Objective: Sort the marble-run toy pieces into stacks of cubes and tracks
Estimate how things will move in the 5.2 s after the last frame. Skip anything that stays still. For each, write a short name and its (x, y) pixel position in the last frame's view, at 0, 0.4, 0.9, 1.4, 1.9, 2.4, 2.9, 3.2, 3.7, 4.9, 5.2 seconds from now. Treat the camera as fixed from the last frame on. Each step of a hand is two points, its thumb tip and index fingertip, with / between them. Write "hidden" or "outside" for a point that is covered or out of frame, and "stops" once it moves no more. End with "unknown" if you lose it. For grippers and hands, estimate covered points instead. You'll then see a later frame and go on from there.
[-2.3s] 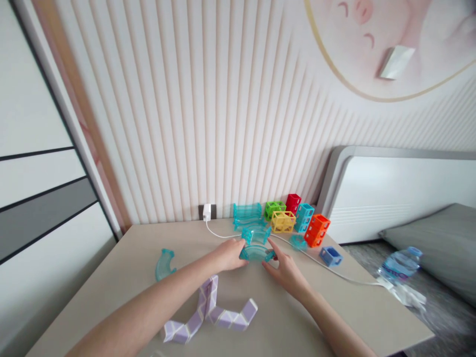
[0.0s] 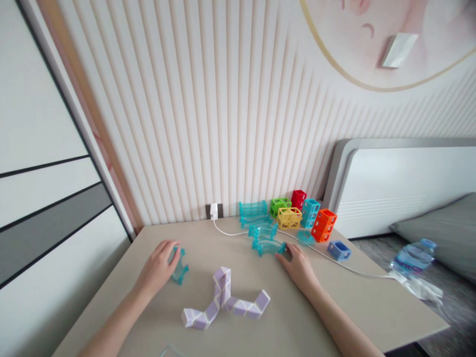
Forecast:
curved translucent teal track piece: (177, 266) (177, 266) (177, 266) (178, 267) (182, 262) (195, 263) (193, 258) (214, 240) (257, 254) (269, 237) (270, 237)
left hand: (180, 247)/(182, 246) (183, 261)/(183, 255) (176, 283)/(186, 267) (178, 282)/(188, 266) (175, 281)/(190, 266) (173, 271)/(182, 270) (179, 264)/(180, 265) (199, 247)/(200, 246) (252, 243)/(258, 233) (263, 248)/(264, 234) (264, 248)/(264, 234)
right hand: (278, 253)/(280, 244) (279, 253)/(282, 246) (278, 252)/(282, 246) (277, 253)/(283, 243) (279, 250)/(287, 235) (280, 249)/(286, 237) (282, 248)/(286, 237) (287, 246)/(286, 239) (265, 245)/(261, 256) (286, 239)/(282, 233) (288, 239)/(284, 230)

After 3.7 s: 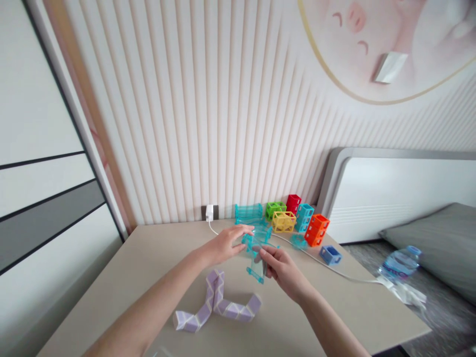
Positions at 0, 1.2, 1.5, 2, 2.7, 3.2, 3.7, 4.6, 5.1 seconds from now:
curved translucent teal track piece: (251, 257) (264, 240) (265, 240) (266, 236) (263, 239) (264, 243) stops
left hand: (247, 246)/(253, 236) (258, 252)/(259, 237) (258, 251)/(258, 237) (266, 251)/(268, 230) (254, 248)/(258, 237) (256, 251)/(258, 245) (256, 254)/(256, 245) (254, 253)/(254, 242) (251, 240)/(248, 226)
right hand: (260, 248)/(256, 259) (280, 243)/(277, 237) (282, 243)/(278, 234) (278, 232)/(269, 226) (270, 243)/(269, 230) (271, 247)/(271, 235) (271, 249)/(271, 235) (271, 251)/(274, 236) (278, 248)/(282, 234)

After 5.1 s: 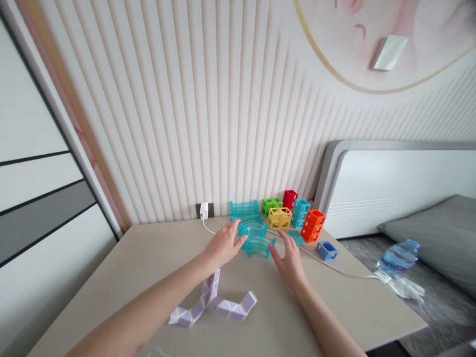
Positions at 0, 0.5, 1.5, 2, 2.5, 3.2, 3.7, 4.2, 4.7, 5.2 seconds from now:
purple and white snake twist puzzle: (210, 297) (209, 292) (205, 256) (212, 259) (216, 254) (214, 262) (210, 277) (213, 261) (212, 270) (211, 275)
left hand: (244, 237)/(242, 223) (197, 311)/(205, 282) (174, 260)/(184, 248) (167, 260)/(187, 253) (185, 266)/(188, 264) (177, 263)/(179, 257) (172, 262)/(184, 264) (175, 262)/(181, 252) (177, 261)/(182, 252) (175, 267)/(182, 257)
right hand: (272, 244)/(276, 230) (209, 312)/(210, 278) unknown

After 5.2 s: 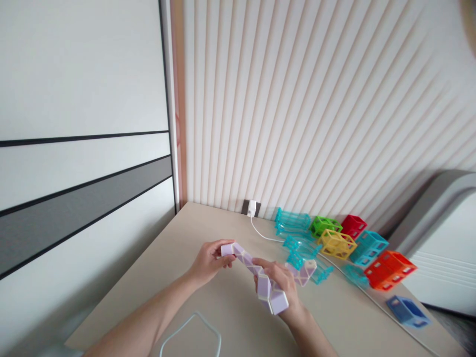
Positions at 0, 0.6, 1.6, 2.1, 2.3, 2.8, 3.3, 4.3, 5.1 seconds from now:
purple and white snake twist puzzle: (262, 278) (257, 281) (249, 278) (246, 280) (247, 279) (246, 283) (248, 289) (248, 282) (243, 268)
left hand: (235, 256)/(235, 247) (231, 245)/(234, 251) (235, 256)/(233, 243) (231, 251)/(228, 251) (232, 250)/(233, 244) (233, 253)/(236, 242) (234, 257)/(237, 246) (235, 253)/(237, 245) (232, 240)/(230, 233)
right hand: (259, 276)/(258, 276) (256, 278)/(252, 274) (255, 273)/(238, 262) (251, 273)/(238, 266) (254, 273)/(239, 263) (245, 281)/(234, 257) (250, 283)/(232, 264) (243, 282)/(237, 260) (257, 272)/(235, 245)

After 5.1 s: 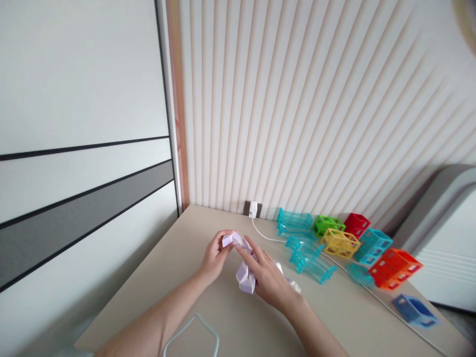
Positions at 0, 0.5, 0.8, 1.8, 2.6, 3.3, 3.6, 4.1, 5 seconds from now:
purple and white snake twist puzzle: (245, 269) (254, 283) (258, 286) (245, 270) (243, 272) (238, 268) (239, 269) (254, 266) (265, 256)
left hand: (233, 242)/(232, 235) (241, 256)/(242, 246) (243, 259)/(245, 250) (233, 243)/(234, 244) (242, 251)/(244, 251) (237, 246)/(238, 243) (237, 246)/(239, 242) (235, 246)/(244, 249) (226, 242)/(232, 235)
right hand: (259, 273)/(236, 246) (246, 255)/(242, 246) (249, 259)/(248, 263) (243, 315)/(245, 251) (246, 298)/(242, 269) (242, 291)/(238, 267) (244, 304)/(240, 267) (274, 291)/(255, 258) (271, 255)/(270, 270)

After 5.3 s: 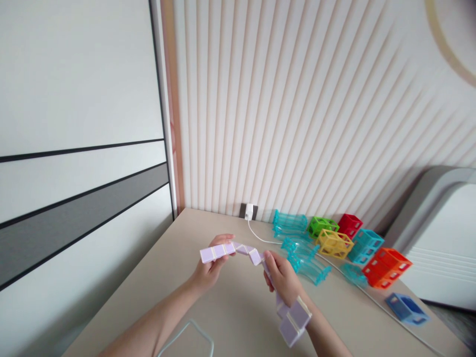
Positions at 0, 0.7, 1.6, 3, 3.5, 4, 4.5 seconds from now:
purple and white snake twist puzzle: (261, 261) (260, 274) (255, 266) (247, 266) stops
left hand: (225, 254)/(230, 244) (228, 249)/(234, 249) (238, 255)/(238, 255) (247, 269)/(245, 259) (244, 265)/(242, 258) (242, 263)/(246, 263) (235, 254)/(237, 260)
right hand: (264, 251)/(262, 269) (252, 278)/(256, 285) (249, 264)/(245, 264) (251, 274)/(248, 251) (246, 271)/(247, 271) (249, 272)/(243, 258) (258, 267)/(249, 257)

